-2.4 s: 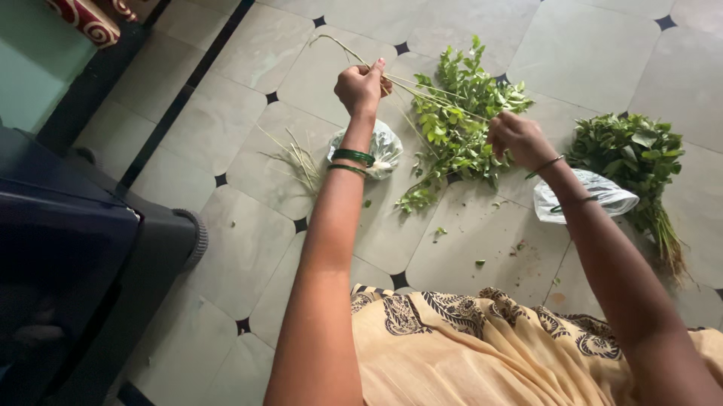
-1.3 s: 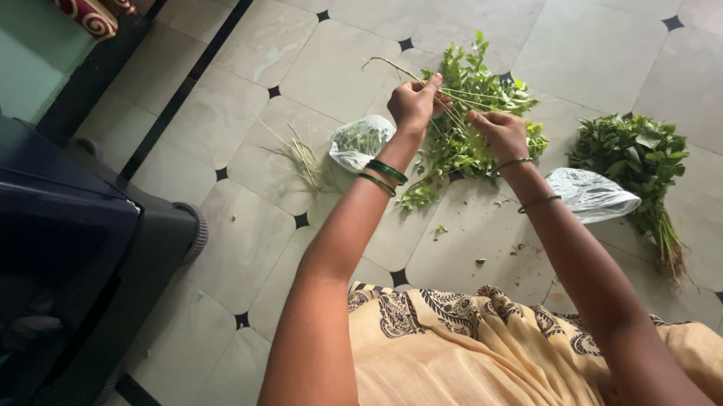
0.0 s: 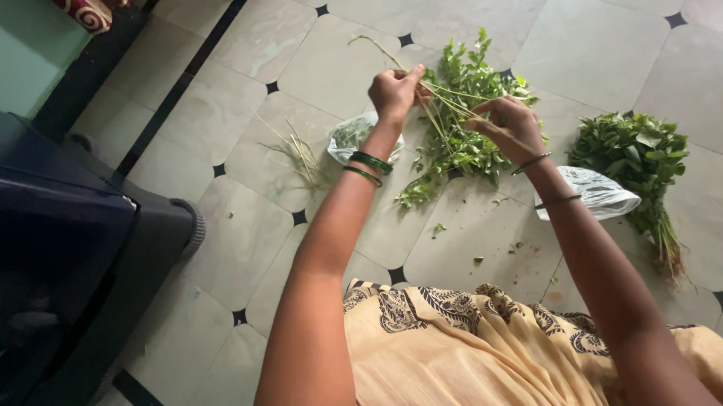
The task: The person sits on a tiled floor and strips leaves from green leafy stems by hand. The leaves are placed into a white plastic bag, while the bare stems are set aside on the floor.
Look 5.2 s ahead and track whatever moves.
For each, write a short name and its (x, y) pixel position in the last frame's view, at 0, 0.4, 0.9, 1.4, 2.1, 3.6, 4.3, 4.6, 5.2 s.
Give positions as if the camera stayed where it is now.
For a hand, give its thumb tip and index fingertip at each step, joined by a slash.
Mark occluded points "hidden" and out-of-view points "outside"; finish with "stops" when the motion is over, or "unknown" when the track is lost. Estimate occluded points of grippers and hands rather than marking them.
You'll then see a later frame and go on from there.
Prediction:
thin bare branched stem: (424, 85) (434, 90) (400, 86) (421, 87) (415, 86) (297, 182) stops
leafy curry leaf branch: (450, 156) (450, 156) (450, 156) (450, 156) (450, 156) (477, 138) (462, 139) (467, 137) (469, 143)
left hand: (421, 64)/(417, 78) (441, 77)/(436, 88) (384, 68)/(389, 70) (409, 77)/(416, 70) (402, 80)/(412, 76) (427, 147)/(429, 147) (435, 69)/(451, 91) (442, 78)/(461, 88) (454, 87)/(457, 77)
right hand: (471, 125)/(480, 113) (468, 127)/(473, 128) (482, 139)/(483, 152) (496, 126)/(484, 135) (464, 133)/(467, 138) (525, 118)/(514, 123) (472, 108)/(461, 119) (463, 103)/(462, 109) (460, 111)/(462, 121)

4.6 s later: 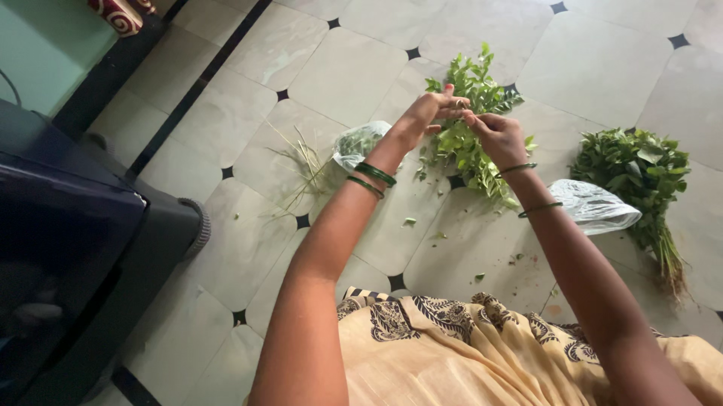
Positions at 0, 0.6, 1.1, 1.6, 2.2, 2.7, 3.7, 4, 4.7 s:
leafy curry leaf branch: (472, 150) (474, 156) (473, 162) (474, 163) (450, 145) (463, 146) (453, 188) (451, 182) (437, 153)
left hand: (450, 92)/(468, 102) (461, 102)/(465, 92) (461, 119)/(459, 108) (458, 118)/(462, 112) (404, 98)/(408, 96) (428, 87)/(443, 81) (465, 99)/(464, 92) (469, 97)/(466, 94) (394, 66)/(403, 63)
right hand: (469, 117)/(468, 123) (466, 125)/(468, 134) (463, 130)/(461, 137) (463, 125)/(453, 125) (477, 151)/(480, 159) (512, 117)/(498, 127) (469, 116)/(473, 112) (469, 106)/(467, 118) (544, 112)/(540, 132)

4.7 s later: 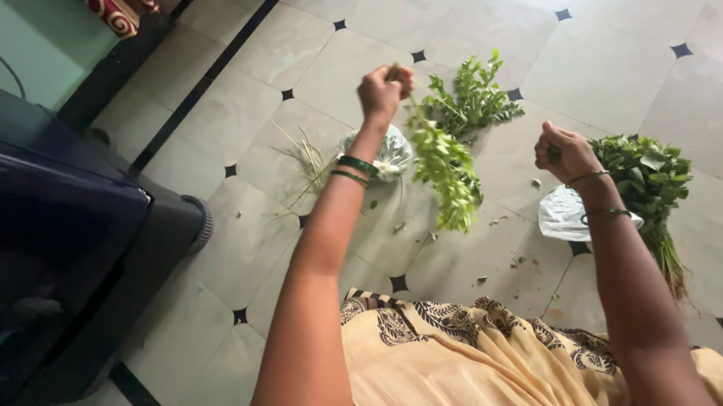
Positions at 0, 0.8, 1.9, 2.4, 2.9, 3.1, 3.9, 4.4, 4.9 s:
leafy curry leaf branch: (441, 160) (467, 185) (399, 133) (455, 184) (448, 173) (447, 178) (453, 185) (450, 190) (437, 175)
left hand: (401, 73)/(409, 71) (436, 89)/(449, 85) (343, 67)/(353, 60) (458, 93)/(466, 92) (458, 95)/(462, 96) (457, 100)/(460, 101) (462, 103)/(466, 105) (435, 101)/(441, 101) (423, 94)/(427, 97)
right hand: (548, 122)/(543, 142) (461, 149)/(464, 144) (570, 121)/(559, 127) (513, 98)/(496, 117) (478, 281)/(511, 263) (472, 143)/(485, 144) (470, 126)/(467, 131) (467, 137)/(467, 151) (614, 146)/(606, 158)

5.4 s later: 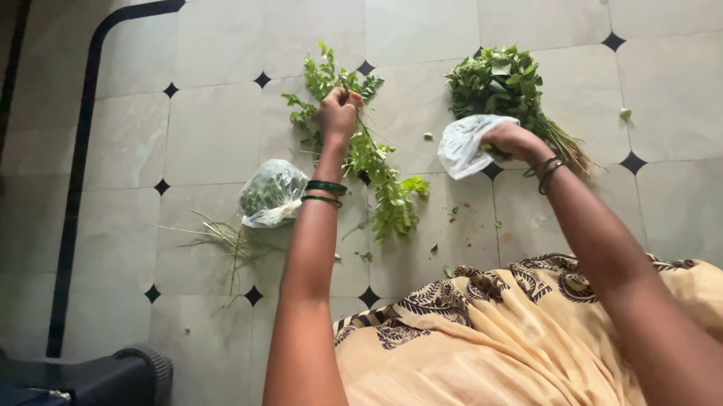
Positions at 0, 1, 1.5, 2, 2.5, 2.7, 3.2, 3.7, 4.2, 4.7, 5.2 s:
leafy curry leaf branch: (382, 178) (367, 169) (360, 178) (354, 169) (327, 160) (321, 155) (371, 153) (351, 157) (370, 163) (358, 163) (339, 150)
white plastic bag: (472, 144) (463, 122) (459, 151) stops
left hand: (355, 94)/(355, 100) (336, 93)/(333, 96) (333, 98)/(324, 98) (319, 93)/(318, 96) (274, 91)/(275, 97) (230, 94)/(235, 94) (289, 76)/(296, 80) (241, 107)/(245, 99) (292, 77)/(293, 93) (296, 99)/(298, 96) (266, 95)/(267, 91)
right hand: (481, 138)/(483, 144) (459, 95)/(450, 90) (329, 131)/(340, 123) (332, 118)/(335, 112) (368, 109)/(375, 122) (406, 94)/(407, 106) (337, 116)/(338, 111) (381, 113)/(387, 124) (346, 119)/(350, 121) (347, 131)/(359, 137) (366, 124)/(361, 131)

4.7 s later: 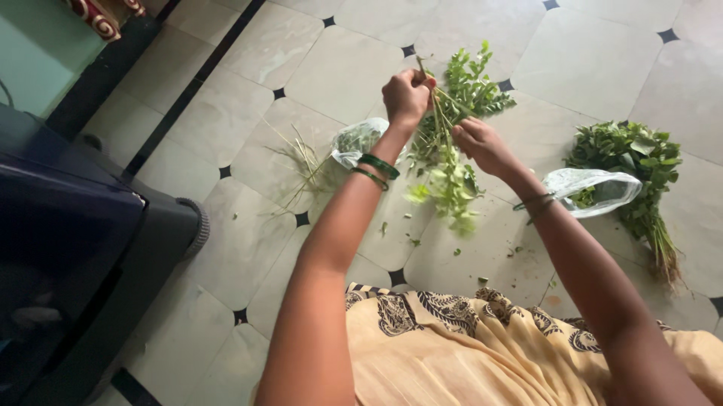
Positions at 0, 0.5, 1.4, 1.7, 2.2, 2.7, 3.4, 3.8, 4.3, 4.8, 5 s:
leafy curry leaf branch: (450, 164) (439, 144) (440, 128) (437, 134) (469, 166) (476, 177) (413, 139) (477, 144) (484, 146) (481, 144) (475, 153)
left hand: (427, 80)/(430, 78) (404, 64)/(407, 61) (377, 67)/(384, 66) (361, 64)/(367, 60) (412, 81)/(427, 71) (441, 95)/(452, 85) (357, 69)/(361, 71) (420, 69)/(423, 73) (426, 78)/(427, 83) (424, 86)/(431, 79) (434, 82)/(436, 85)
right hand: (457, 130)/(463, 141) (476, 133)/(467, 137) (470, 157)/(475, 160) (510, 147)/(511, 155) (476, 127)/(470, 127) (460, 136)/(465, 139) (552, 147)/(545, 158) (580, 189)/(583, 199) (599, 161)/(598, 161) (505, 139)/(502, 130) (473, 142)/(478, 133)

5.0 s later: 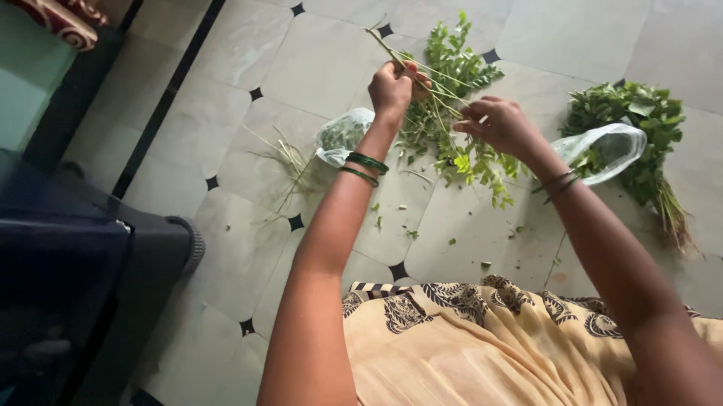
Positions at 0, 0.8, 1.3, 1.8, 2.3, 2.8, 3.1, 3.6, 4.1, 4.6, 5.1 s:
leafy curry leaf branch: (463, 135) (409, 105) (473, 89) (451, 83) (449, 98) (437, 121) (424, 113) (433, 118) (444, 136) (394, 111) (442, 131)
left hand: (413, 65)/(415, 67) (326, 62)/(331, 57) (387, 62)/(388, 62) (393, 66)/(393, 70) (407, 77)/(406, 77) (394, 84)/(401, 80) (366, 65)/(368, 68) (377, 59)/(386, 58) (403, 70)/(413, 70) (328, 69)/(332, 70) (409, 71)/(409, 73)
right hand: (459, 125)/(464, 114) (515, 116)/(514, 120) (478, 104)/(474, 100) (465, 91)/(464, 95) (454, 105)/(454, 115) (439, 123)/(446, 133) (454, 131)/(464, 145) (471, 108)/(467, 106) (437, 126)/(441, 123) (501, 120)/(503, 133) (439, 121)/(448, 121)

